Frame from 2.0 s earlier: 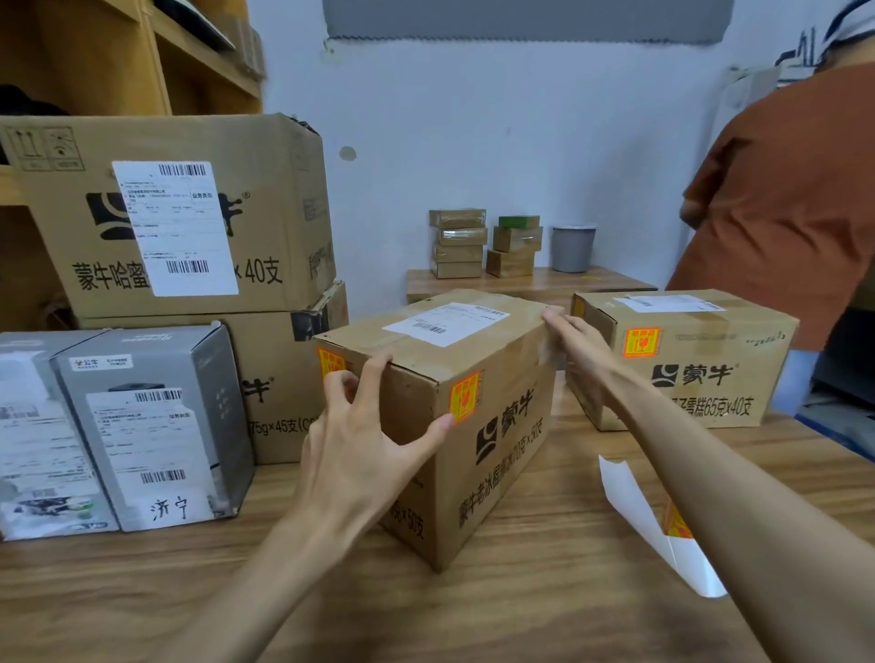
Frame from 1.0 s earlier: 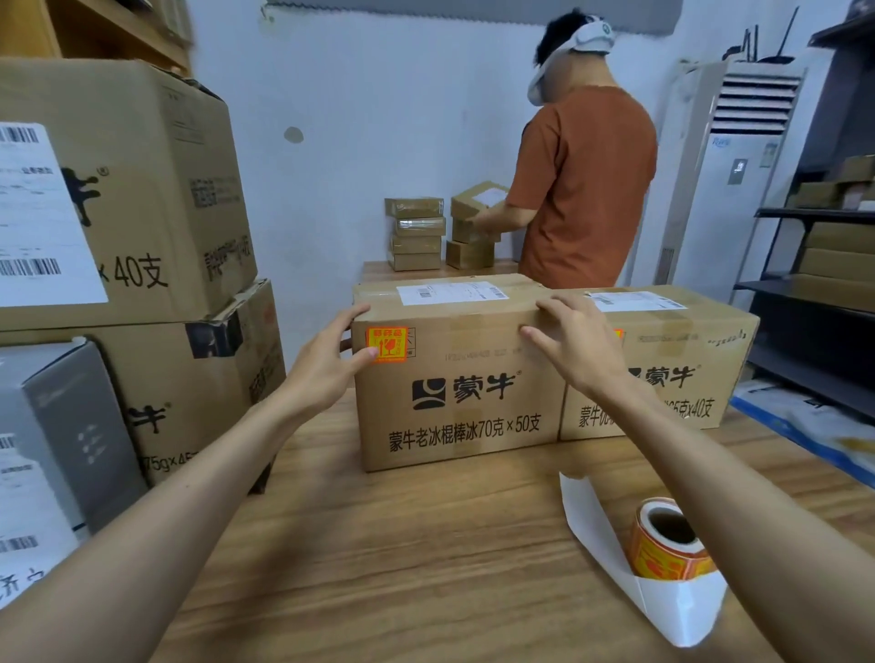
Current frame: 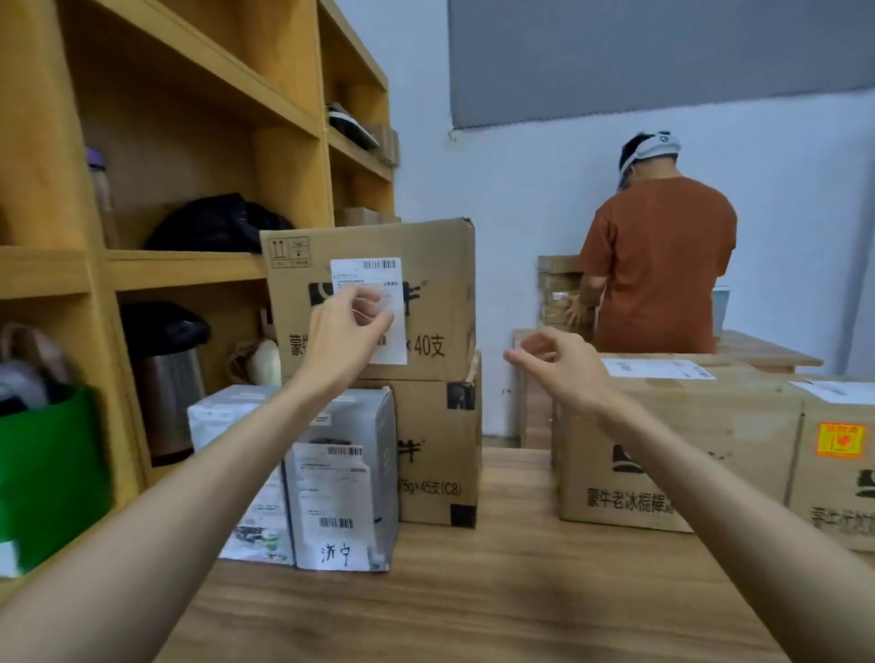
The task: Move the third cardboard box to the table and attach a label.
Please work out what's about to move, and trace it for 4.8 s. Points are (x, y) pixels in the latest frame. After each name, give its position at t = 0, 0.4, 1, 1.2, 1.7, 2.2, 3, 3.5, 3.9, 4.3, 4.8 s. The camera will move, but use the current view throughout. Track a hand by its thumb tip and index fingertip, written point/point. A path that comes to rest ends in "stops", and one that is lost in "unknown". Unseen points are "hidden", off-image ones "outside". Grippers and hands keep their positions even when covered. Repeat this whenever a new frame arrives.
Mengniu melon 65g×40 cardboard box with shipping label: (376, 301) (376, 301) (385, 296) (416, 289) (585, 337) (653, 545) (617, 574) stops
left hand: (391, 309)/(383, 300) (307, 314)/(261, 290) (322, 318)/(288, 289) (349, 310)/(306, 277) (502, 386)/(427, 318) (561, 608)/(472, 488) (523, 618)/(454, 519) outside outside outside (854, 661)/outside
right hand: (505, 348)/(520, 348) (422, 318)/(464, 300) (433, 308)/(466, 290) (472, 308)/(505, 287) (725, 373)/(748, 332) (806, 633)/(819, 580) outside/(789, 580) outside outside outside outside

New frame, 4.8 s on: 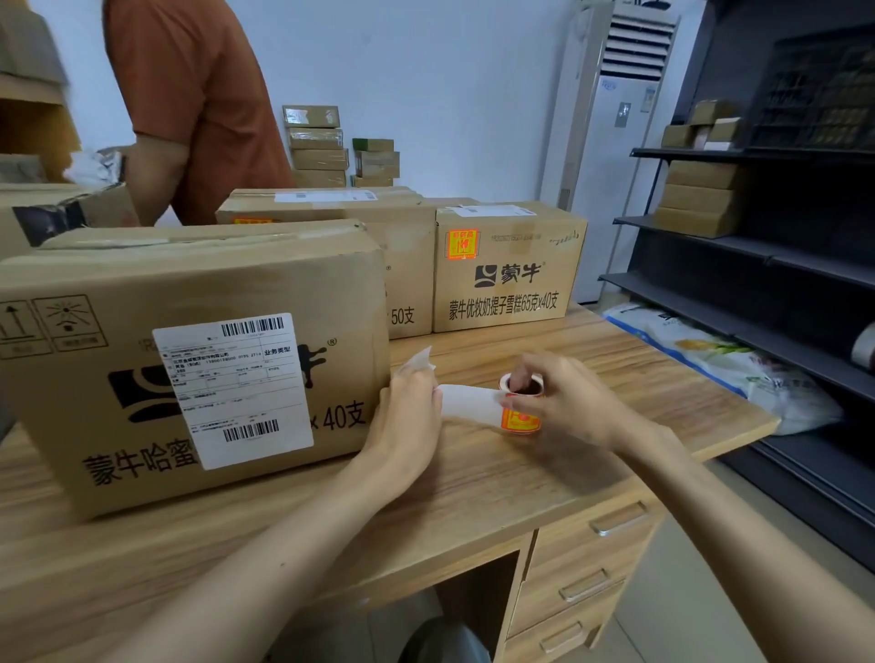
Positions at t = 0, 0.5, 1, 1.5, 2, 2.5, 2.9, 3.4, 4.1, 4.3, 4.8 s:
roll of orange fragile stickers with white backing strip: (521, 405) (519, 404) (517, 405) (516, 405) (518, 406) (514, 403) (513, 402) (513, 403) (498, 398) stops
orange fragile sticker: (520, 417) (517, 419) (510, 419) (510, 427) (508, 429) (504, 420) (514, 396) (531, 359) (458, 360) (449, 362) (361, 390)
left hand: (426, 386)/(426, 400) (459, 390)/(476, 370) (485, 404)/(491, 411) (490, 413)/(507, 414) (489, 412)/(501, 413) (480, 396)/(488, 401) (468, 387)/(478, 394) (464, 374)/(474, 375) (459, 357)/(456, 378) (439, 364)/(436, 392) (339, 395)/(340, 403)
right hand: (503, 400)/(519, 393) (520, 404)/(521, 399) (503, 411)/(519, 412) (494, 407)/(507, 415) (503, 412)/(506, 419) (507, 409)/(506, 414) (539, 396)/(534, 404) (552, 355)/(556, 364) (481, 378)/(491, 384) (465, 365)/(482, 377) (393, 380)/(390, 387)

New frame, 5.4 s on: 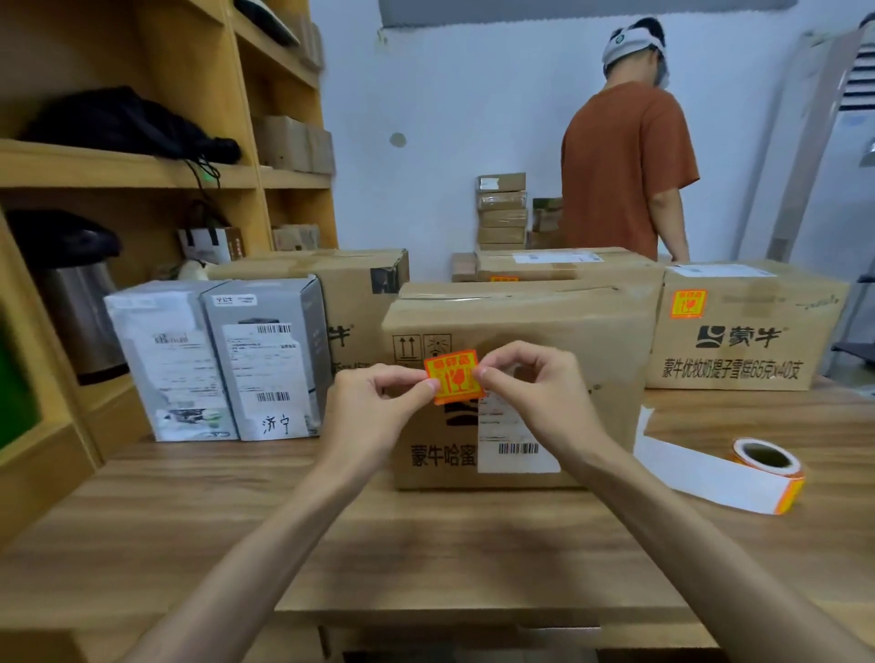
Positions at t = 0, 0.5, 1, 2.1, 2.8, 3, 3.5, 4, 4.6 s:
orange fragile sticker: (453, 377) (411, 358) (413, 355) (412, 359) (416, 360) (416, 359) (415, 360) (416, 358) (414, 352)
left hand: (437, 381)/(437, 377) (398, 358)/(395, 366) (398, 351)/(394, 362) (401, 333)/(393, 331) (405, 380)/(392, 326) (406, 375)/(392, 329) (404, 341)/(388, 336) (398, 366)/(392, 328) (424, 367)/(411, 322)
right hand: (478, 370)/(477, 377) (431, 349)/(433, 357) (433, 348)/(435, 361) (424, 334)/(450, 330) (435, 376)/(460, 326) (426, 372)/(457, 328) (429, 338)/(460, 330) (433, 366)/(458, 329) (538, 356)/(551, 349)

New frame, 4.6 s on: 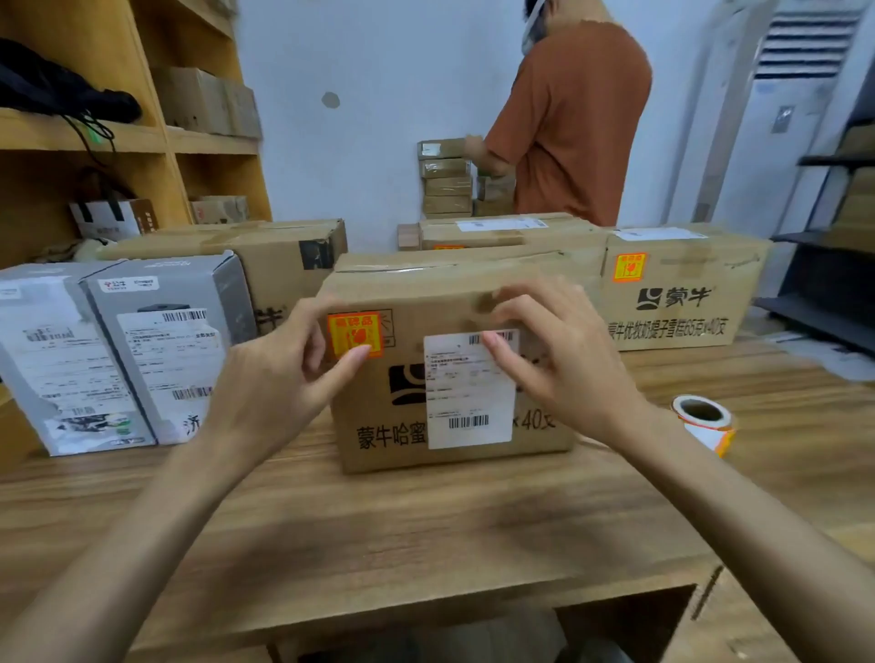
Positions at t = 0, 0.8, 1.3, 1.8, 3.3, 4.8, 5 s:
roll of orange fragile stickers with white backing strip: (701, 424) (711, 430) (714, 430) (713, 437) (729, 434) (735, 432) (733, 428)
left hand: (364, 352)/(347, 302) (709, 433)/(700, 410) (664, 415)/(654, 424) (653, 413)/(655, 400) (682, 439)/(697, 453) (695, 436)/(708, 442) (702, 433)/(719, 435)
right hand: (489, 332)/(502, 324) (746, 446)/(724, 422) (716, 439)/(704, 421) (700, 440)/(706, 428) (701, 445)/(703, 453) (703, 437)/(711, 451) (711, 435)/(715, 446)

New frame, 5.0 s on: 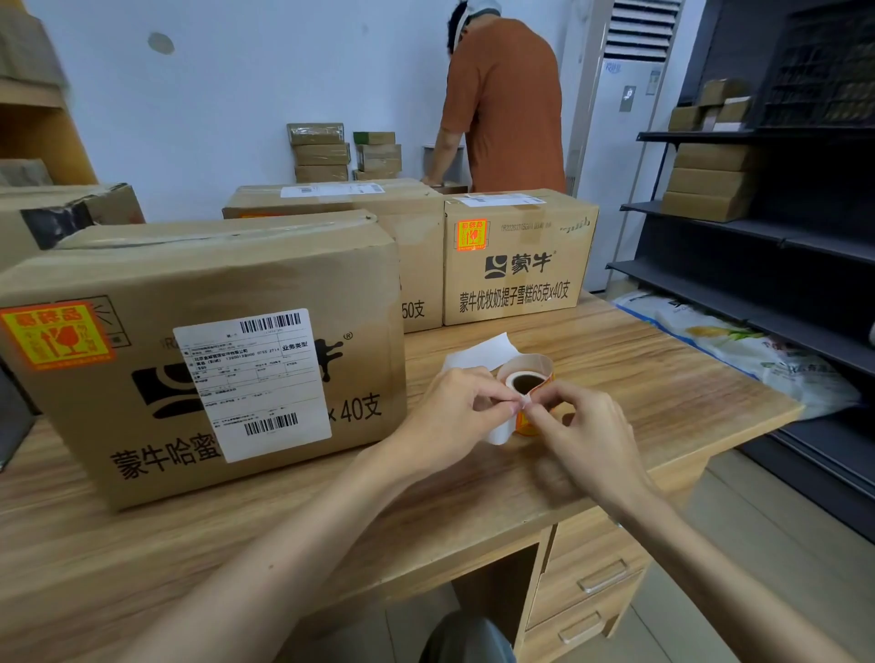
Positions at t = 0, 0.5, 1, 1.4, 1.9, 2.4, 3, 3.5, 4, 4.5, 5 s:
Mengniu melon 65g×40 cardboard box with shipping label: (219, 361) (219, 361) (219, 361) (219, 361) (219, 361) (241, 352) (235, 365) (198, 398) (244, 385) stops
roll of orange fragile stickers with white backing strip: (526, 396) (525, 395) (527, 403) (528, 410) (511, 416) stops
orange fragile sticker: (524, 417) (520, 401) (567, 407) (547, 359) (357, 265) (260, 286) (251, 262) (262, 279) (322, 225) (202, 240) (90, 271)
left hand: (516, 400)/(531, 400) (491, 388)/(502, 397) (469, 382)/(474, 399) (478, 378)/(474, 365) (61, 250)/(73, 243) outside/(58, 253) (14, 236)/(13, 217) outside/(25, 246) (60, 327)/(65, 268) (134, 287)/(90, 250) (62, 288)/(65, 284)
right hand: (525, 401)/(529, 411) (538, 411)/(542, 423) (599, 412)/(595, 429) (574, 375)/(569, 386) (394, 303)/(381, 302) (298, 313)/(284, 325) (291, 295)/(285, 304) (303, 326)/(306, 320) (350, 260)/(347, 268) (258, 246)/(236, 274) (130, 282)/(81, 322)

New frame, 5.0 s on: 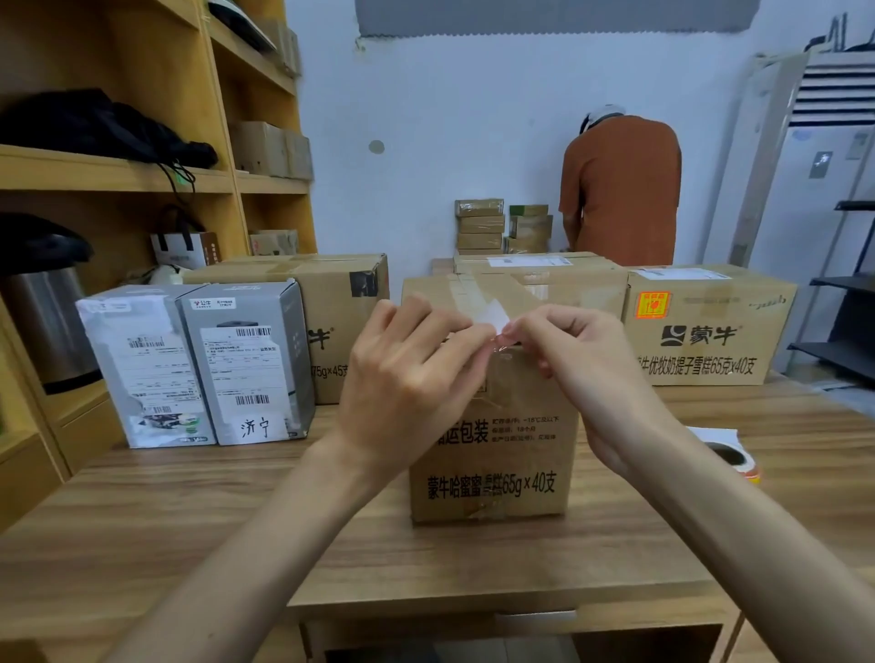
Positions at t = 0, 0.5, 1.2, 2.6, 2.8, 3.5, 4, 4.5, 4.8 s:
orange fragile sticker: (494, 320) (452, 339) (448, 348) (439, 372) stops
left hand: (480, 327)/(472, 325) (428, 337)/(429, 324) (427, 368)/(424, 357) (423, 361)/(415, 370) (421, 362)/(399, 352) (412, 350)/(405, 339) (430, 395)/(403, 335) (423, 387)/(406, 334) (419, 356)/(404, 343)
right hand: (506, 327)/(497, 347) (483, 333)/(481, 339) (470, 357)/(466, 370) (455, 360)/(474, 370) (459, 358)/(490, 355) (458, 344)/(472, 340) (450, 385)/(475, 337) (457, 387)/(475, 338) (453, 352)/(474, 341)

